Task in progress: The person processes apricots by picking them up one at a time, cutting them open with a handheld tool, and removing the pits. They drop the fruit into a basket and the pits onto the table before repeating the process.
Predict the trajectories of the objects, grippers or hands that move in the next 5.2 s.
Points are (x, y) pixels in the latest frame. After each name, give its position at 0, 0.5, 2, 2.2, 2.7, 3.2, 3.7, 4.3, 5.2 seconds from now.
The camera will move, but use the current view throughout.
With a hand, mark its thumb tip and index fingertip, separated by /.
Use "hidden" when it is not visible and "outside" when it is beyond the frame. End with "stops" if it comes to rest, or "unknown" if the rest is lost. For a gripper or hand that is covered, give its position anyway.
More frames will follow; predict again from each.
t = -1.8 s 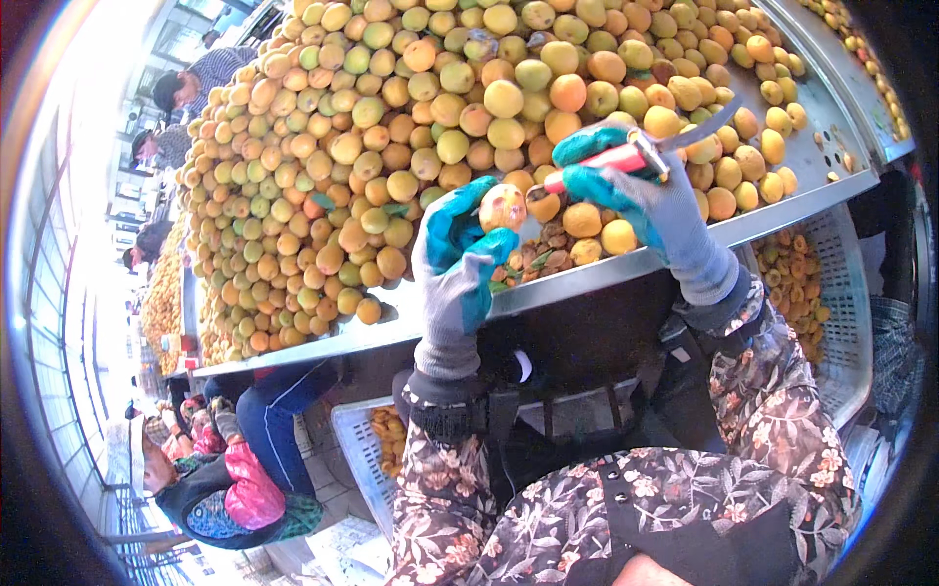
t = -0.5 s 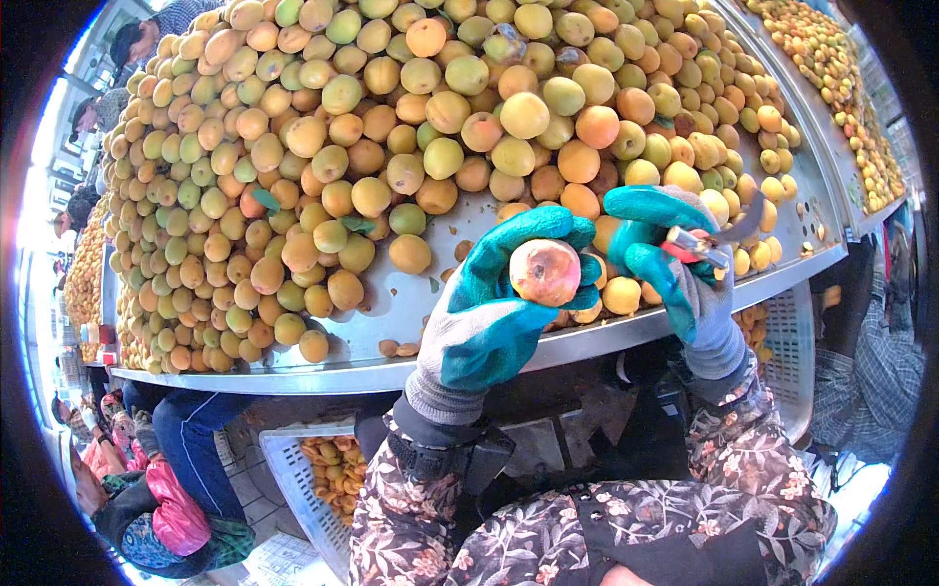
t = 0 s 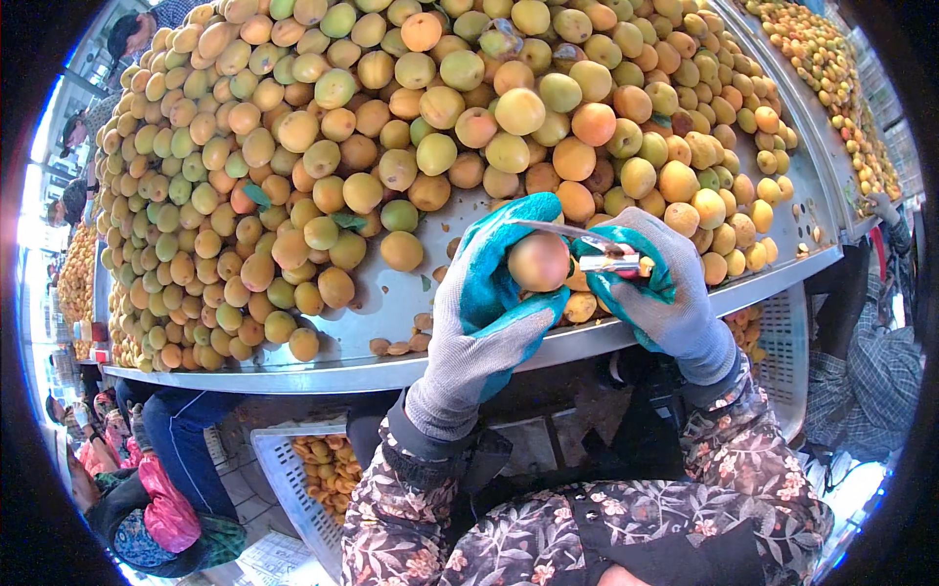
red-handled pitting knife: (613, 259) (655, 237) (644, 99) (735, 102) (791, 140) (709, 167) (613, 224) (587, 261) (550, 251)
blemished apricot: (538, 261) (535, 253) outside hidden hidden hidden hidden hidden hidden
yellow-orange apricot: (560, 246) (560, 246) (560, 246) (560, 246) (560, 246) (556, 223) (567, 252) (516, 266) (506, 266)
left hand: (563, 310)/(533, 212) (560, 299)/(528, 202) (286, 576)/(282, 561) (229, 509)/(229, 492) (508, 238)/(481, 195) (557, 248)/(539, 200) (567, 287)/(550, 198) (540, 310)/(526, 222) (525, 292)/(500, 220)
right hand: (607, 289)/(601, 241) (609, 275)/(618, 221) (648, 112)/(627, 85) (720, 120)/(687, 85) (776, 141)/(741, 111) (695, 198)/(666, 173) (603, 264)/(614, 201) (567, 288)/(566, 239) (555, 296)/(546, 267)

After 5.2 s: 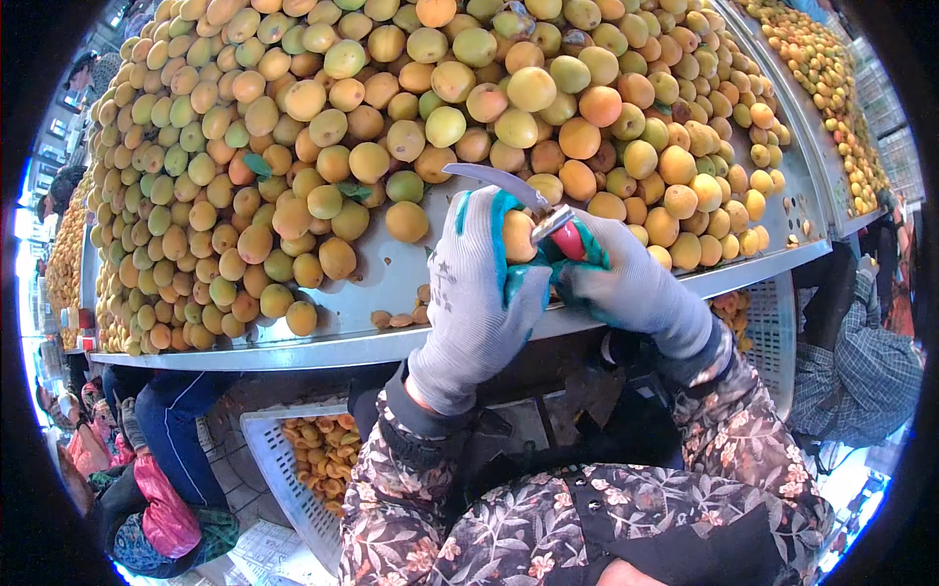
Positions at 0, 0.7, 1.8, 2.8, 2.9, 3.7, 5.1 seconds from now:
red-handled pitting knife: (558, 224) (601, 233) (603, 251) (580, 255) (583, 251) (572, 241) (570, 234)
yellow-orange apricot: (516, 236) (497, 213) (508, 218) (505, 235) (511, 226) (501, 212) (518, 217)
left hand: (532, 264)/(510, 192) (535, 239)/(514, 156) (511, 243)/(514, 176) (488, 257)/(513, 184) (484, 253)/(515, 180) (470, 226)/(502, 169) (556, 237)/(538, 201)
right hand: (562, 269)/(553, 240) (590, 257)/(589, 218) (602, 271)/(596, 219) (583, 259)/(576, 210) (584, 258)/(578, 209) (583, 254)/(582, 202) (568, 262)/(574, 210)

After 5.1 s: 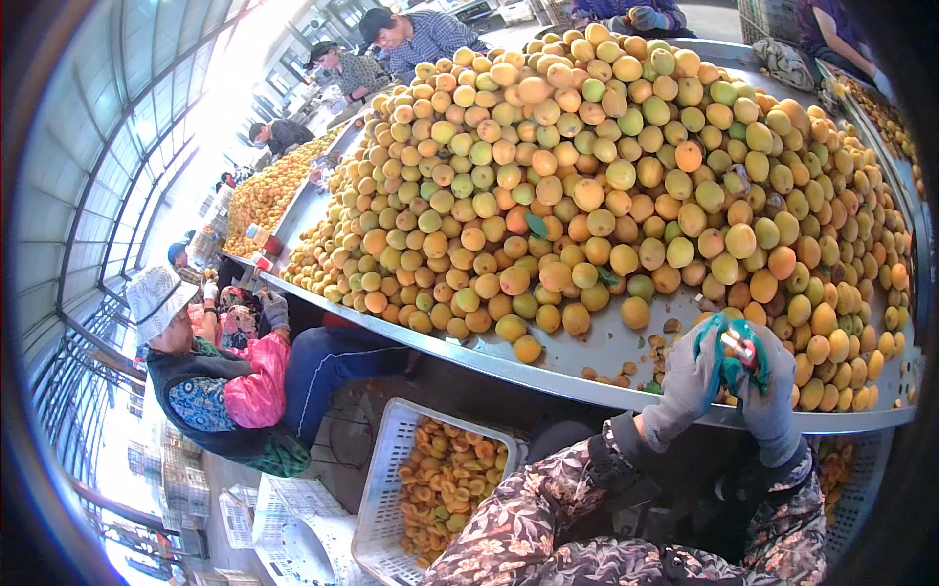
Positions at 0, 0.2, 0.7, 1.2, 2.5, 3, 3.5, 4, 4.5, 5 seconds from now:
red-handled pitting knife: (738, 346) (756, 323) (726, 321) (719, 336) (791, 366) (785, 345) (791, 352) (776, 359) (781, 369) (780, 359)
yellow-orange apricot: (710, 325) (732, 328) (697, 329) (695, 323) (689, 328) (681, 327) (687, 320) stops
left hand: (728, 348)/(725, 320) (717, 315)/(719, 319) (729, 348)/(707, 308) (718, 351)/(697, 308) (695, 334)/(696, 266) (696, 334)/(676, 270) (707, 324)/(682, 280) (719, 329)/(696, 280) (703, 322)/(686, 269) (698, 324)/(679, 264)
right hand: (731, 366)/(745, 329) (742, 341)/(738, 312) (718, 353)/(713, 325) (710, 360)/(719, 313) (751, 369)/(757, 343) (761, 350)/(758, 326) (757, 367)/(763, 320) (740, 360)/(745, 335) (743, 369)/(748, 346) (747, 366)/(747, 340)

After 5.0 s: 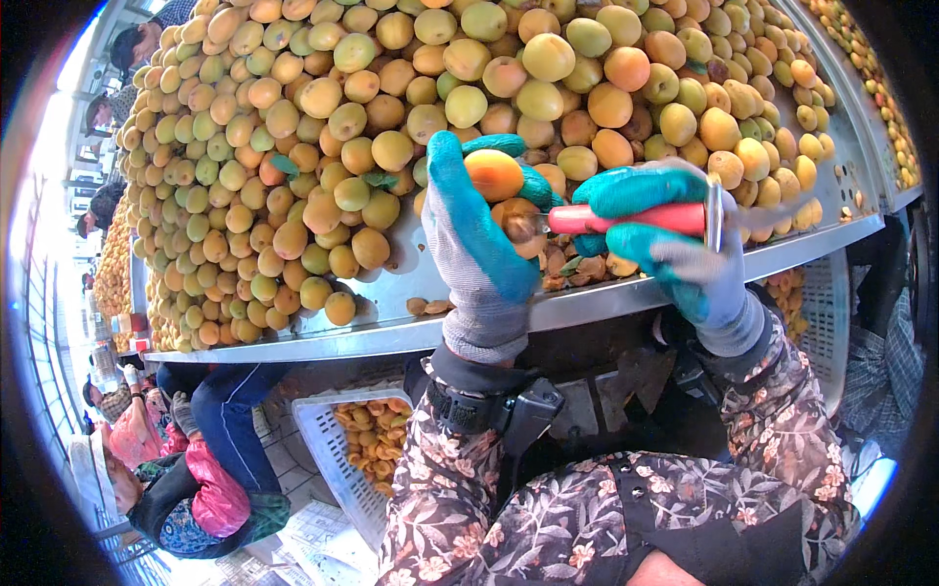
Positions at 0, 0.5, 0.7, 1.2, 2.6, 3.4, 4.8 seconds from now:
red-handled pitting knife: (682, 218) (685, 216) (694, 206) (697, 168) (746, 142) (626, 199) (635, 220)
yellow-orange apricot: (506, 201) (484, 191) (489, 190) (330, 366) hidden hidden hidden
yellow apricot with red blush: (549, 180) (549, 180) (549, 180) (549, 180) (579, 182) (565, 198) (513, 180)
left hand: (530, 196)/(458, 132) (504, 161)/(468, 140) (517, 163)/(454, 134) (311, 335)/(294, 300) (604, 215)/(580, 154) (585, 235)/(565, 152) (510, 211)/(504, 120)
right hand: (627, 242)/(613, 204) (631, 234)/(620, 195) (633, 225)/(627, 187) (667, 169)/(656, 145) (720, 148)/(720, 119) (604, 224)/(596, 135) (616, 236)/(613, 211)

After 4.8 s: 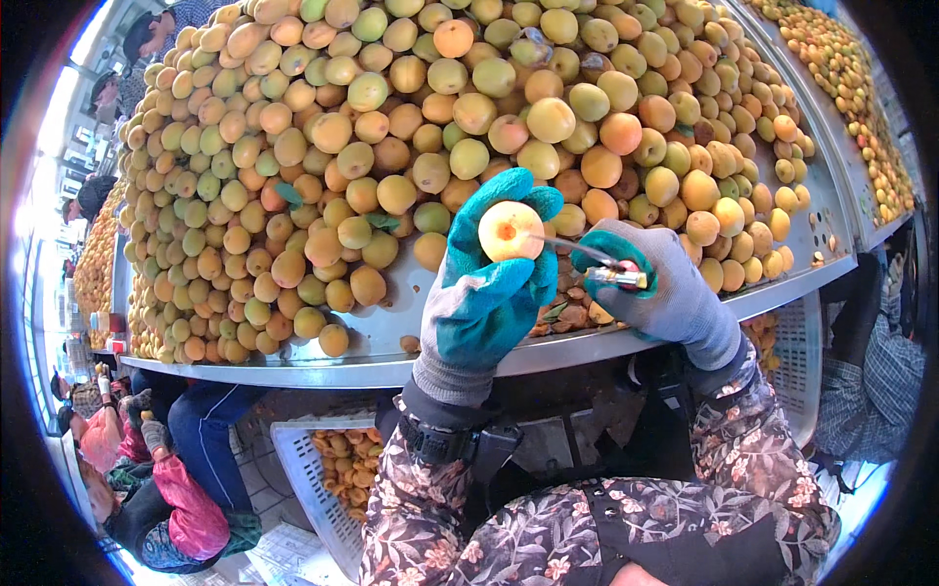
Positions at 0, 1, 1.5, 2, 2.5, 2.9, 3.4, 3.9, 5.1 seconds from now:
red-handled pitting knife: (616, 272) (637, 264) (632, 288) (627, 285) (606, 284) (613, 288) (617, 288) (616, 278) (643, 340)
yellow apricot with red blush: (511, 233) (541, 258) (540, 256) (535, 263) (520, 269) (545, 280) (564, 272) (565, 256) (604, 307)
left hand: (511, 265)/(508, 179) (554, 294)/(546, 203) (561, 295)/(541, 211) (560, 298)/(531, 219) (548, 292)/(526, 216) (569, 322)/(554, 218) (580, 318)/(562, 217) (582, 280)/(557, 205) (616, 302)/(617, 265)
right hand: (599, 287)/(597, 264) (609, 278)/(608, 255) (611, 293)/(609, 266) (613, 293)/(606, 261) (593, 286)/(583, 256) (594, 293)/(582, 250) (602, 290)/(593, 243) (594, 283)/(595, 245) (611, 331)/(597, 273)

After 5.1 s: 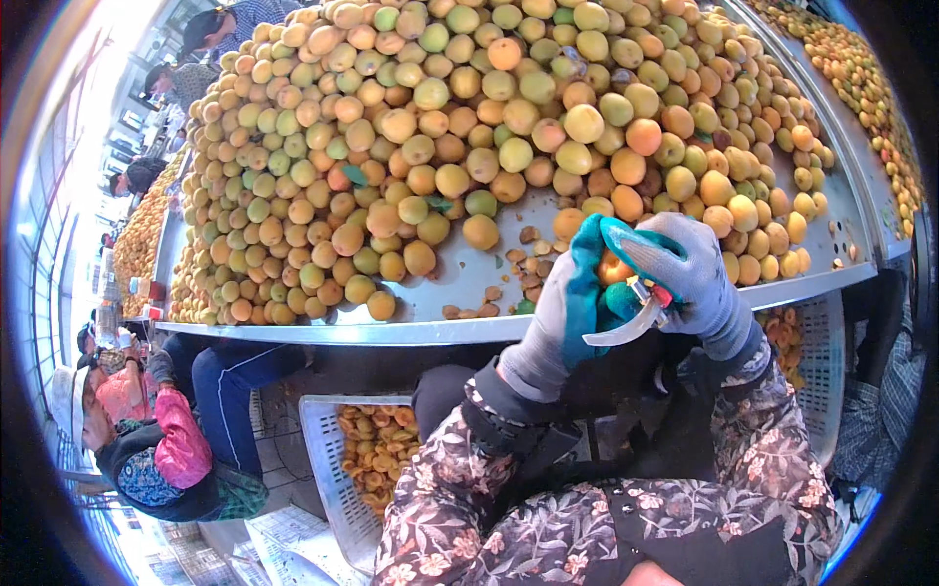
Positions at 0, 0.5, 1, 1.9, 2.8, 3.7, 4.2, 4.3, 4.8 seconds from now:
red-handled pitting knife: (651, 300) (635, 281) (618, 262) (623, 227) (727, 228) (697, 188) (696, 196) (693, 184) (682, 183)
yellow apricot with red blush: (616, 268) (591, 250) (582, 238) (558, 216) (583, 244) (582, 250) (573, 250) (578, 254) (583, 242)
left hand: (626, 262)/(630, 237) (559, 215)/(599, 226) (572, 217)/(596, 228) (586, 222)/(566, 195) (613, 258)/(572, 195) (604, 252)/(589, 204) (578, 249)/(563, 202) (595, 260)/(578, 207) (606, 253)/(581, 198)
right hand: (625, 297)/(608, 233) (607, 287)/(592, 210) (599, 270)/(585, 207) (606, 259)/(608, 197) (677, 242)/(679, 183) (669, 190)/(645, 189) (649, 206)/(634, 194) (659, 192)/(633, 184) (654, 185)/(625, 187)

